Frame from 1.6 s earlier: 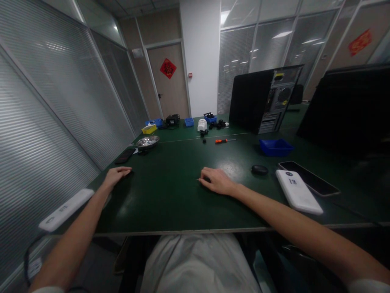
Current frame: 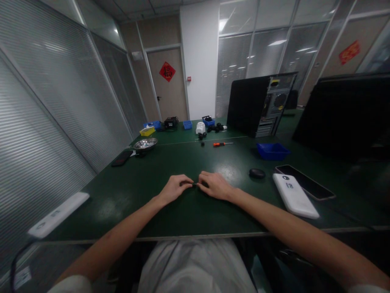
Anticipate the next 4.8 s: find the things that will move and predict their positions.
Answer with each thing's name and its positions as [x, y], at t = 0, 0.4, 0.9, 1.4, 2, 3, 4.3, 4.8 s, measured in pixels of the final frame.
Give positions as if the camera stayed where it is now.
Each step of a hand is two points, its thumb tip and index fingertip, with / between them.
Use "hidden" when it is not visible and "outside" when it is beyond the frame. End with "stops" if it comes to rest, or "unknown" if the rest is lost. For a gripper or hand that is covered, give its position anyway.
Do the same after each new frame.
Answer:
small black plastic part: [194, 185] [194, 184] [195, 185] [192, 184] [196, 181] [113, 176] [110, 176] [110, 176]
left hand: [192, 186]/[195, 184] [192, 185]/[194, 183] [194, 186]/[196, 185] [192, 178]/[194, 179] [196, 186]/[197, 184] [112, 175]/[112, 175] [109, 176]/[111, 176] [110, 177]/[109, 178]

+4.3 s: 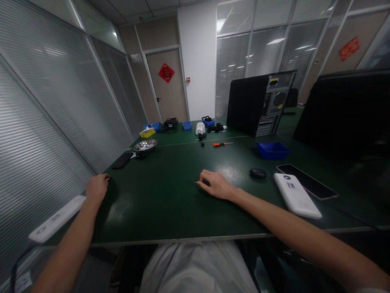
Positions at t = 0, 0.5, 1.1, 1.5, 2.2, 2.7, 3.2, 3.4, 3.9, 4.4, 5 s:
small black plastic part: [110, 179] [109, 179] [191, 185] [195, 185] [195, 185] [192, 185] [196, 183] [195, 185] [143, 173] [116, 176] [116, 176]
left hand: [109, 179]/[111, 178] [110, 179]/[109, 181] [188, 185]/[188, 185] [192, 186]/[195, 184] [194, 186]/[197, 185] [193, 182]/[195, 181] [196, 187]/[197, 184] [196, 188]/[200, 187] [143, 174]/[144, 173] [116, 176]/[117, 176] [114, 176]/[114, 177]

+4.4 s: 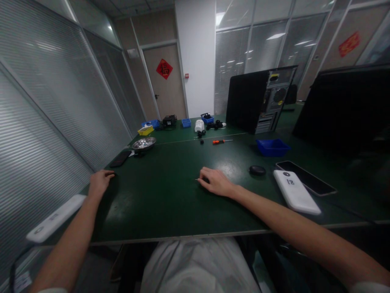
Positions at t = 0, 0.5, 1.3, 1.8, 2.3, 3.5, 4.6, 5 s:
small black plastic part: [115, 174] [114, 175] [113, 173] [114, 172] hidden [192, 181] [192, 182] [189, 183]

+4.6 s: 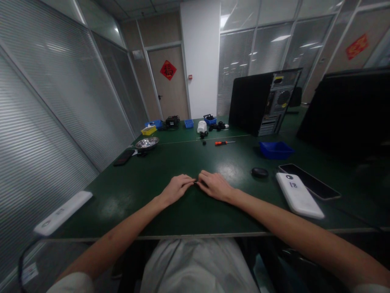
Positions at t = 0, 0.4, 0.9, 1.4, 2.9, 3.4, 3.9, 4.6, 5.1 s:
small black plastic part: [194, 182] [192, 183] [195, 181] [157, 170] hidden [113, 176] [113, 175] [196, 182] [196, 182]
left hand: [193, 184]/[199, 182] [190, 179]/[194, 180] [194, 183]/[195, 181] [155, 172]/[157, 167] unknown

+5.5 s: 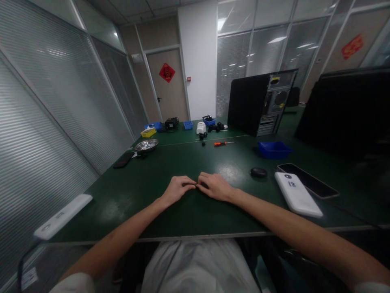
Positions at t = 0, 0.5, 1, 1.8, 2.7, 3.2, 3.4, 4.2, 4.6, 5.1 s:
small black plastic part: [196, 186] [196, 185] [194, 183] [181, 177] [116, 177] [116, 178] [116, 178] [192, 183] stops
left hand: [195, 187]/[198, 186] [195, 186]/[198, 186] [194, 181]/[197, 183] [178, 180]/[182, 176] [116, 177]/[117, 177] [115, 178]/[115, 178] [116, 178]/[116, 179] [192, 184]/[193, 185] stops

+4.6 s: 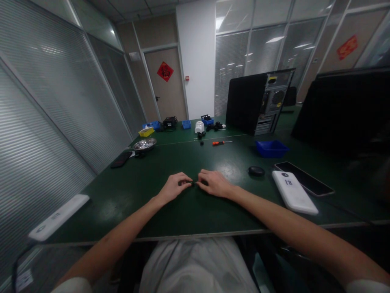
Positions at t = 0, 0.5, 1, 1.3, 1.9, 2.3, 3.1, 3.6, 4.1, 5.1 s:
small black plastic part: [193, 183] [193, 183] [193, 184] [194, 185] [192, 184] [192, 181] [147, 172] [117, 176] [116, 177] [112, 177]
left hand: [191, 185]/[194, 182] [191, 184]/[193, 182] [191, 185]/[193, 182] [193, 186]/[195, 185] [191, 178]/[193, 179] [190, 179]/[195, 180] [145, 174]/[148, 171] [116, 177]/[118, 175] unknown

